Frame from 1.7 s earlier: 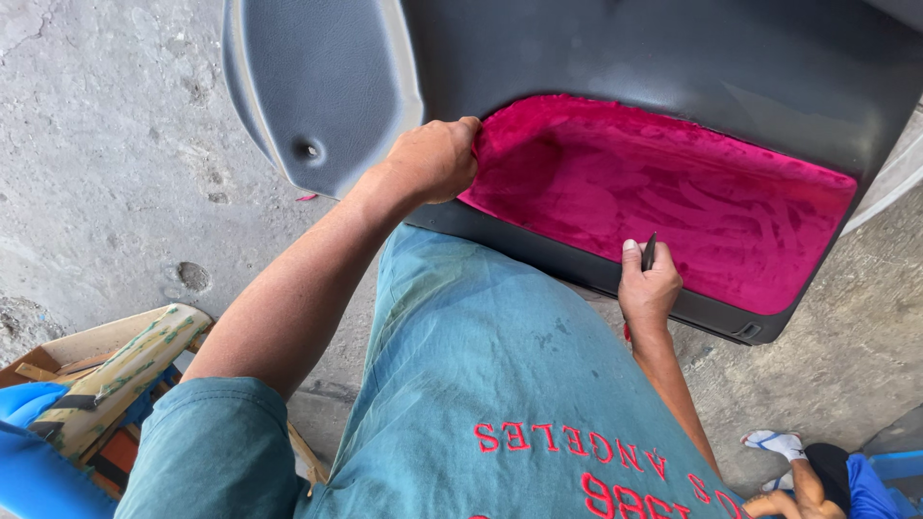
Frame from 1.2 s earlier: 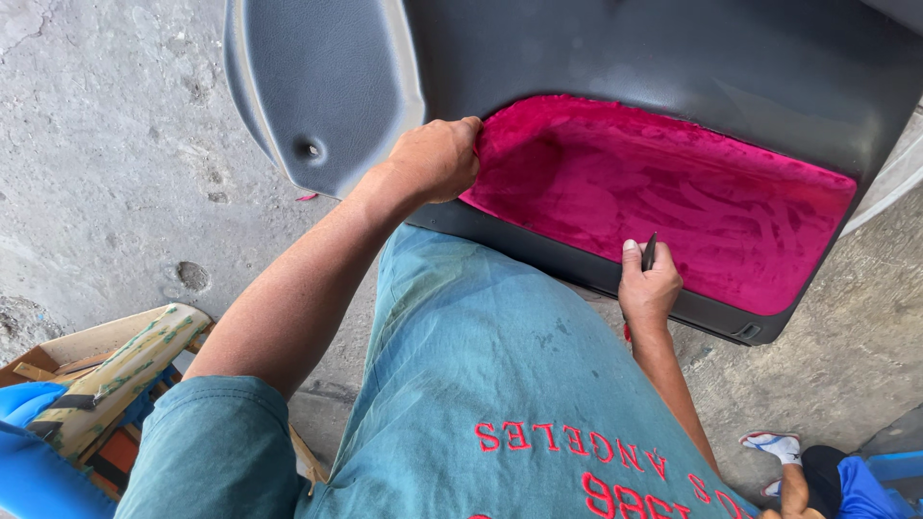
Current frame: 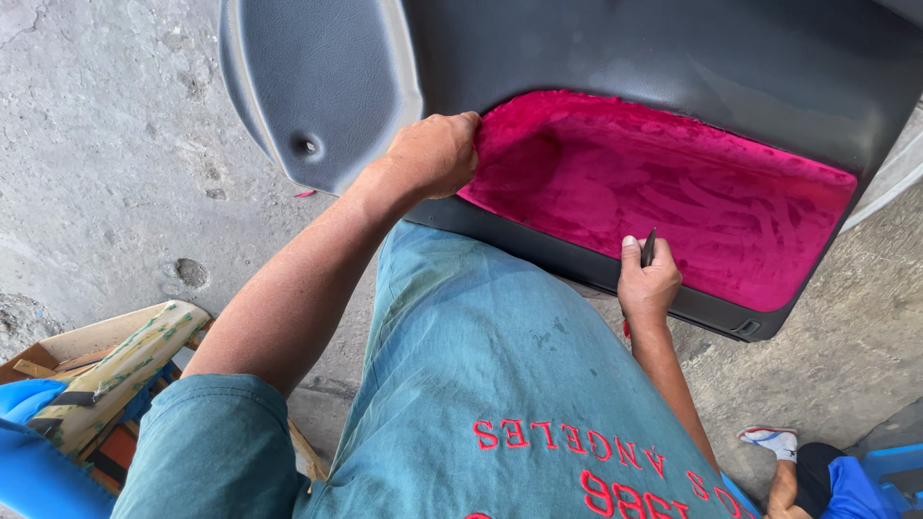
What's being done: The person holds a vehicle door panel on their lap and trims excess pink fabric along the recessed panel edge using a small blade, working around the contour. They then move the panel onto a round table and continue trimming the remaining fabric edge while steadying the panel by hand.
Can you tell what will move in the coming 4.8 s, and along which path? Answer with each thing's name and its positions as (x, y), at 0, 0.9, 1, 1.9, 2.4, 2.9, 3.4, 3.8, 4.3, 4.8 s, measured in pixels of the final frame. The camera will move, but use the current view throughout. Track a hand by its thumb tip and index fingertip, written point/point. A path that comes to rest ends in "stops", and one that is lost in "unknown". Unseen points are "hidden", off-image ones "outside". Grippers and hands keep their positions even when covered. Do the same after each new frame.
black car door panel with pink fabric insert: (591, 98) (592, 99) (591, 97) (591, 97) (592, 96) (576, 82) (590, 97) (581, 91) (583, 80) (585, 78)
red-handled scissors: (648, 255) (646, 254) (646, 252) (646, 253) (641, 257) (626, 260) stops
left hand: (463, 140)/(469, 131) (464, 140)/(468, 134) (464, 138)/(470, 131) (466, 138)/(471, 130) (561, 139)/(556, 116) (603, 144)/(603, 108) (612, 92)/(616, 94) (601, 103)/(608, 92) (575, 82)/(582, 81) (519, 89)/(518, 84)

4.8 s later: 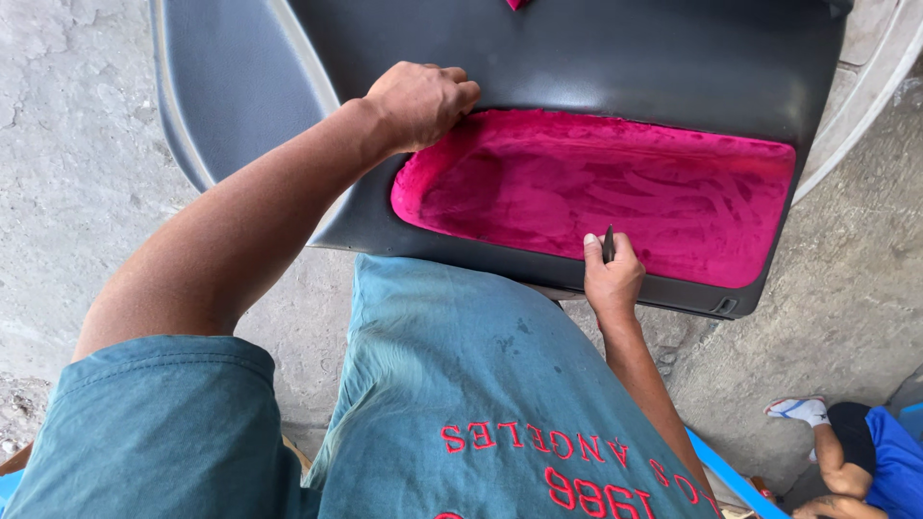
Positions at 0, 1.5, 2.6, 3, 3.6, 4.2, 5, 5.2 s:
black car door panel with pink fabric insert: (526, 89) (503, 73) (493, 87) (494, 86) stops
red-handled scissors: (609, 252) (596, 251) (692, 179) (700, 168) (700, 149) (700, 156) (695, 153) (691, 150)
left hand: (463, 110)/(462, 106) (579, 164)/(602, 118) (567, 166)/(596, 122) (563, 169)/(597, 122) (558, 164)/(593, 120) (555, 165)/(593, 122) (550, 164)/(591, 121) (547, 165)/(591, 121)
right hand: (589, 235)/(599, 246) (579, 232)/(590, 235) (639, 148)/(643, 144) (634, 141)/(636, 136) (634, 132)/(639, 129) (639, 137)/(642, 135) (629, 135)/(635, 137) (624, 133)/(631, 134)

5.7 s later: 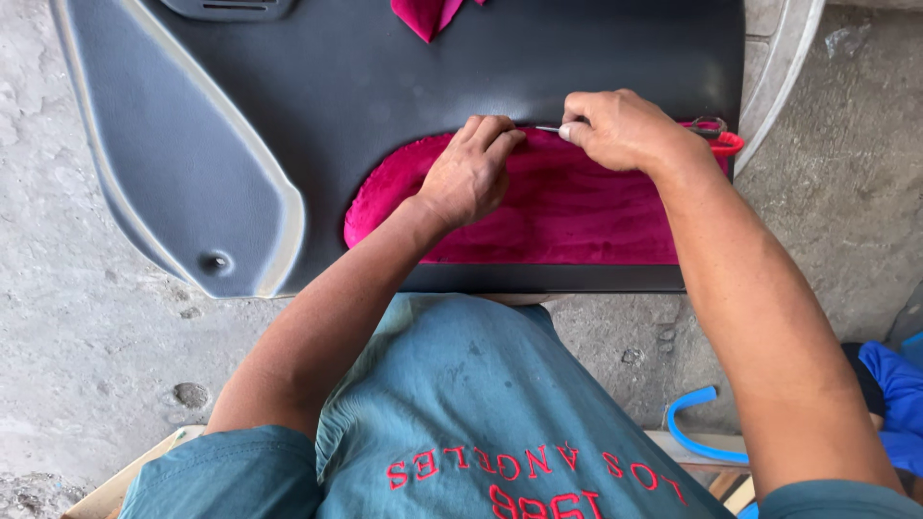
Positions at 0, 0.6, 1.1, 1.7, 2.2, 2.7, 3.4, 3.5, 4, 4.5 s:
black car door panel with pink fabric insert: (430, 101) (436, 100) (435, 98) (433, 100) (429, 94) (420, 85) (461, 90) (444, 84) (420, 76) (437, 108)
red-handled scissors: (630, 136) (636, 132) (648, 133) (650, 109) (706, 221) (537, 334) (594, 330) (606, 322) (640, 278) (700, 270)
left hand: (495, 170)/(522, 132) (496, 167)/(524, 130) (497, 166)/(523, 130) (499, 162)/(527, 129) (506, 167)/(527, 129) (545, 162)/(556, 126) (575, 153)/(606, 124) (541, 199)/(558, 166) (419, 251)/(374, 218) (512, 184)/(445, 155)
right hand: (564, 130)/(573, 128) (567, 127)/(575, 125) (582, 128)/(589, 126) (575, 121)/(581, 118) (690, 217)/(691, 217) (517, 324)/(519, 327) (579, 320)/(578, 318) (591, 311)/(593, 313) (619, 270)/(632, 263) (682, 264)/(691, 263)

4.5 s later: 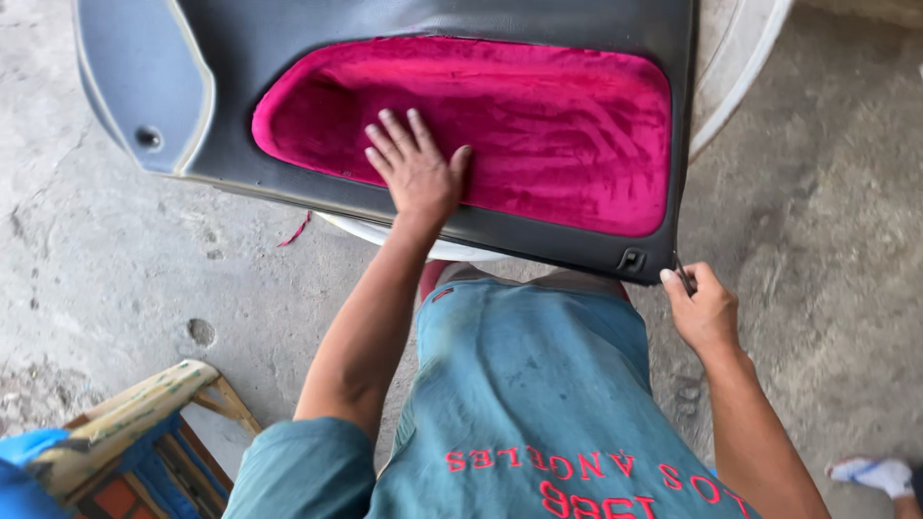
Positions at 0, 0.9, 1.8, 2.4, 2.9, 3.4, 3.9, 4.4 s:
black car door panel with pink fabric insert: (397, 50) (447, 43) (456, 59) (438, 81) (421, 117) (417, 123) (414, 139) (402, 106)
red-handled scissors: (688, 284) (780, 196) outside (758, 12) (742, 12) (724, 31) (722, 40) (704, 27)
left hand: (470, 143)/(406, 103) (536, 158)/(487, 141) (649, 129)/(599, 123) (577, 264)/(566, 277) (575, 301)/(562, 335) (636, 192)/(585, 225) (641, 185)/(584, 220) (627, 156)/(568, 198)
right hand: (666, 273)/(680, 276) (755, 201)/(768, 196) (765, 13)/(771, 6) (742, 30)/(749, 18) (736, 28)/(740, 18) (726, 41)/(718, 36) (725, 48)/(717, 44) (704, 42)/(694, 37)

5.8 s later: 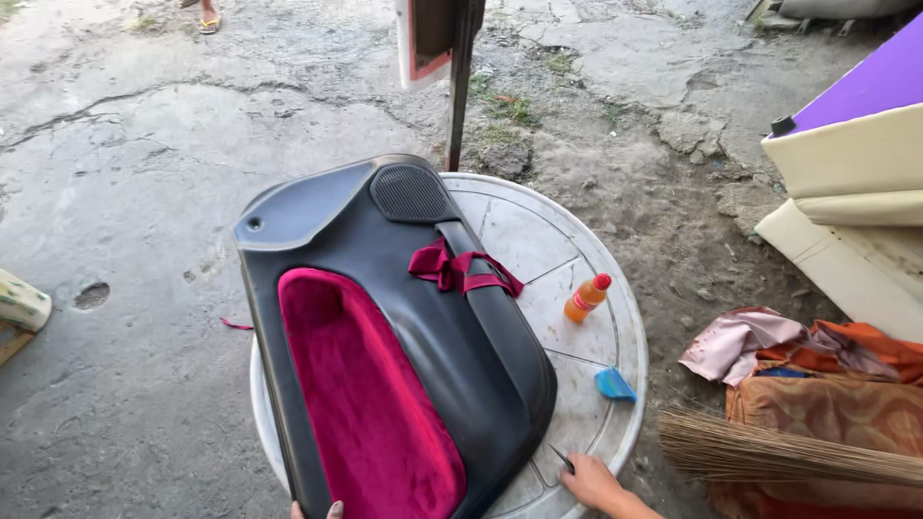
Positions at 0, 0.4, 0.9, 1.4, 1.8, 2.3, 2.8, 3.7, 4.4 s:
black car door panel with pink fabric insert: (389, 324) (385, 327) (441, 352) (431, 370) (423, 369) (416, 356) stops
red-handled scissors: (565, 463) (584, 467) (613, 446) (605, 456) (596, 463) (591, 465) (591, 461) stops
left hand: (350, 483)/(324, 482) (331, 516)/outside (367, 509)/(318, 501) outside/(303, 505) outside/(288, 508) outside/(290, 478) (368, 518)/(311, 451) stops
right hand: (552, 467)/(564, 465) (562, 472)/(577, 470) (592, 460)/(609, 464) (583, 467)/(598, 472) (576, 474)/(590, 478) (572, 477)/(587, 480) stops

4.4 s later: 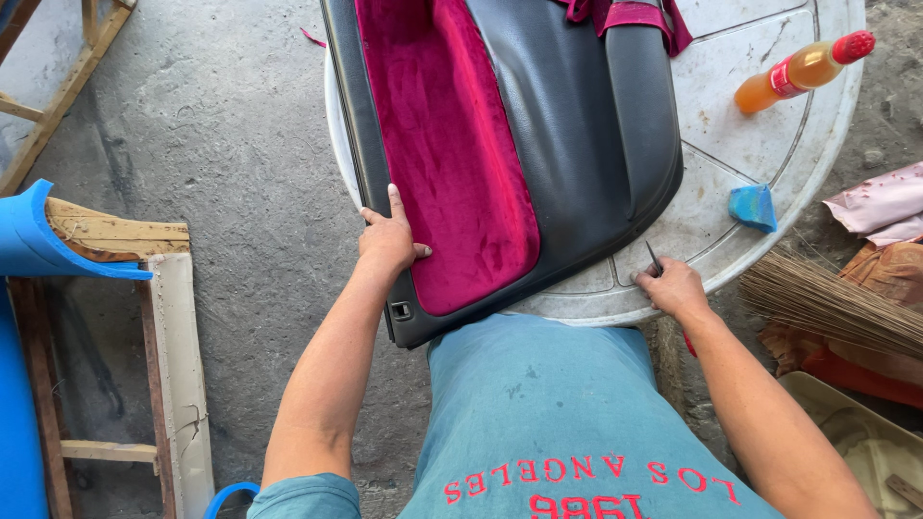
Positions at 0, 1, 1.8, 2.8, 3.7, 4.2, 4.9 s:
black car door panel with pink fabric insert: (508, 104) (508, 104) (507, 105) (508, 116) (515, 156) (533, 180) (533, 181)
red-handled scissors: (658, 268) (658, 267) (657, 268) (659, 269) (665, 267) (678, 265) (679, 266)
left hand: (430, 253)/(386, 182) (431, 253)/(387, 181) (430, 253)/(386, 181) (430, 255)/(386, 181) (432, 254)/(385, 179) (440, 247)/(391, 173) (396, 185)/(361, 157)

